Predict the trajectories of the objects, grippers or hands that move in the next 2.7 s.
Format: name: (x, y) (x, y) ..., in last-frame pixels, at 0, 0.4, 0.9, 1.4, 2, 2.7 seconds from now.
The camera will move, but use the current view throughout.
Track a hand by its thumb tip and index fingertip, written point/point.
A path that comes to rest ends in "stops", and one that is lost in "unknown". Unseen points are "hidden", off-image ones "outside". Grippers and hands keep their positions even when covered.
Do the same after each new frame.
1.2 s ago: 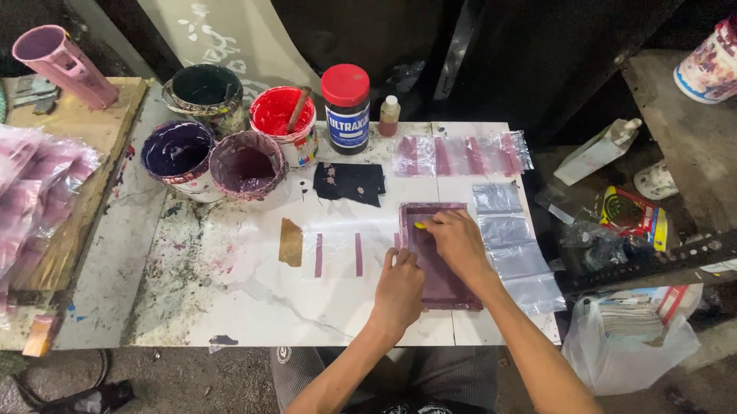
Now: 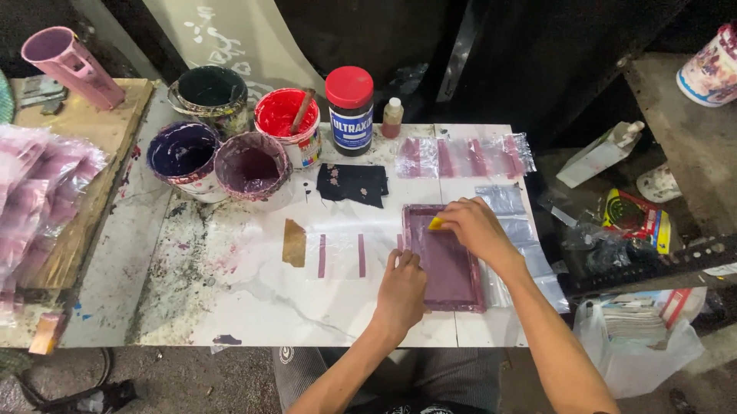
left hand: (427, 313)/(415, 277) (428, 313)/(414, 276) (399, 284)/(396, 266) (373, 281)/(381, 279) (375, 280)/(382, 289) (377, 278)/(384, 288)
right hand: (442, 224)/(435, 225) (439, 216)/(434, 209) (487, 263)/(478, 245) (475, 287)/(478, 261) stops

